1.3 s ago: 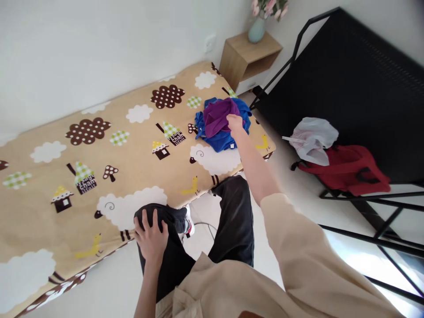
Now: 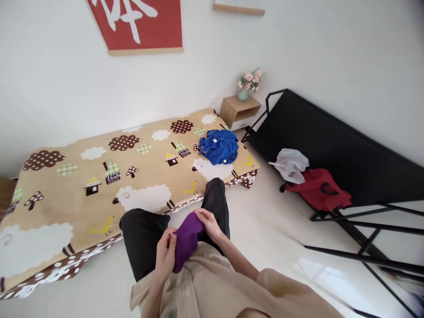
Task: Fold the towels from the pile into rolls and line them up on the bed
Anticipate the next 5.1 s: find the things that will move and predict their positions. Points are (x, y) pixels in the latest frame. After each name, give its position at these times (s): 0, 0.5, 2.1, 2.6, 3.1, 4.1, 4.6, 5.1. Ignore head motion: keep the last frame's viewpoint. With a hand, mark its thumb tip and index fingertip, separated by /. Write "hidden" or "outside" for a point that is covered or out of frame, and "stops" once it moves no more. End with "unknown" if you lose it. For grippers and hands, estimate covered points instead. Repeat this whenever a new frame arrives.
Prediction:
purple towel: (187, 236) (177, 228) (114, 234) (108, 213) (132, 183) (122, 159) (141, 175) (145, 187)
left hand: (175, 233)/(178, 235) (164, 219)/(167, 219) (44, 224)/(49, 229) outside unknown
right hand: (196, 215)/(193, 213) (187, 227)/(187, 228) (188, 234)/(185, 237) (195, 191)/(192, 191) (203, 156)/(201, 157) (182, 127)/(183, 128) (189, 168)/(187, 169) (198, 186)/(194, 187)

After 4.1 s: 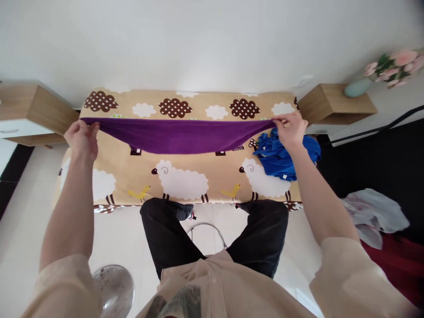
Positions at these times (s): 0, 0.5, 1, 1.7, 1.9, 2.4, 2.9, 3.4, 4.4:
purple towel: (180, 135) (185, 152) (185, 166) (178, 167) stops
right hand: (274, 119)/(272, 120) (242, 168)/(238, 167) (242, 191)/(235, 188) (181, 175)/(182, 168) (196, 174)/(198, 166) (229, 159)/(231, 156) (228, 144)/(230, 142) (206, 160)/(206, 153) (223, 169)/(227, 163)

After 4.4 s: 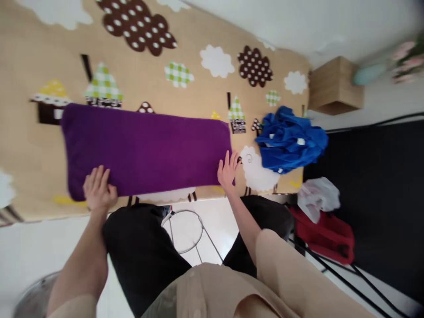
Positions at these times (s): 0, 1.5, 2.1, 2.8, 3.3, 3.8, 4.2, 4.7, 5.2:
purple towel: (151, 153) (174, 157) (176, 157) (178, 156) (166, 154) (159, 155) stops
left hand: (116, 186)/(111, 168) (130, 164)/(133, 149) (91, 114)/(92, 105) (91, 121)/(82, 108) (110, 178)/(96, 166) (110, 178)/(94, 165) (98, 178)/(93, 170) (173, 192)/(173, 193) (175, 188)/(176, 190)
right hand: (219, 161)/(224, 151) (181, 177)/(182, 163) (181, 176)/(182, 163) (180, 176)/(182, 163) (180, 174)/(182, 161) (217, 137)/(219, 127) (206, 117)/(206, 113) (168, 119)/(168, 117) (166, 112)/(165, 111)

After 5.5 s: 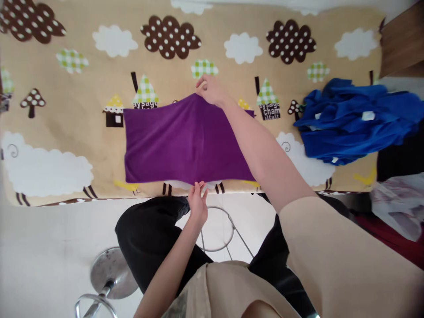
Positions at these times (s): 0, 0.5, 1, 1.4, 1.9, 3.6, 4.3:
purple towel: (192, 143) (202, 128) hidden hidden hidden (213, 144) (214, 156)
left hand: (198, 180)/(198, 186) (72, 142)/(94, 155) unknown
right hand: (197, 91)/(196, 88) (308, 22)/(319, 20) unknown

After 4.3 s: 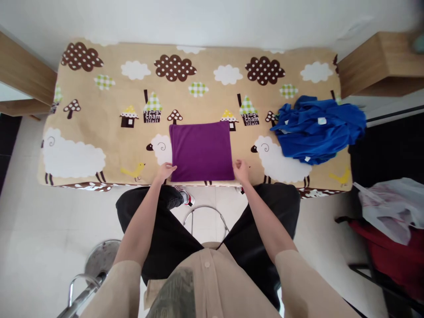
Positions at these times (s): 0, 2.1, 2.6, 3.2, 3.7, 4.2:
right hand: (234, 163)/(235, 161) (244, 168)/(243, 169) (231, 173)/(233, 174) (231, 182)/(227, 174) (233, 177)/(227, 172) (230, 175)/(226, 171)

